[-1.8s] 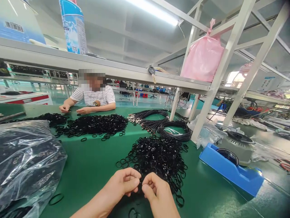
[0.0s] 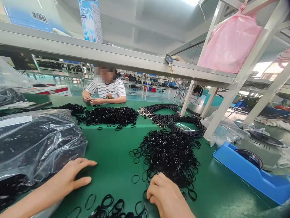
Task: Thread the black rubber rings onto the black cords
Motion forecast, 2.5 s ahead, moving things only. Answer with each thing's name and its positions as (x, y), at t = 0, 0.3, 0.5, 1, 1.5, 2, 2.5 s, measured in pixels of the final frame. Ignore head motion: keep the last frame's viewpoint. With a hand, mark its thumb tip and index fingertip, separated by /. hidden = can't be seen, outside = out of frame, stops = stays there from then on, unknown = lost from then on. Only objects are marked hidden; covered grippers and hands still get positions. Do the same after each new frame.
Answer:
black rubber ring: hidden hidden hidden hidden (141, 216) (143, 197) (147, 196)
left hand: (93, 172)/(96, 166) (103, 167)/(102, 170) (122, 176)/(129, 171) (129, 188)/(125, 195) (137, 174)/(144, 167) (144, 195)/(144, 200) (145, 193)/(144, 194)
right hand: (156, 195)/(149, 201) (173, 176)/(160, 169) (146, 216)/(137, 208) outside outside/(141, 217) (145, 198)/(144, 193) (144, 194)/(145, 192)

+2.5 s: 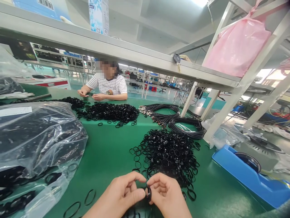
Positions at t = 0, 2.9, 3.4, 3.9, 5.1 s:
small bunch of black rubber rings: hidden (134, 195) (132, 195) (136, 202) hidden
left hand: (146, 190)/(145, 191) (138, 186)/(135, 190) (137, 186)/(135, 183) (138, 190)/(139, 182) (106, 182)/(111, 179)

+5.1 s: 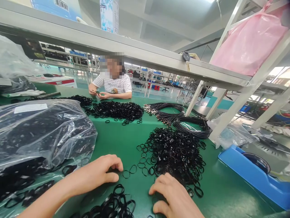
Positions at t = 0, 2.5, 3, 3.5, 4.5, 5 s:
black rubber ring: hidden hidden (142, 178) (144, 178) (144, 170) hidden
left hand: (117, 176)/(122, 173) (138, 170)/(139, 168) (146, 180)/(144, 179) (147, 179)/(145, 182) (148, 174)/(147, 166) unknown

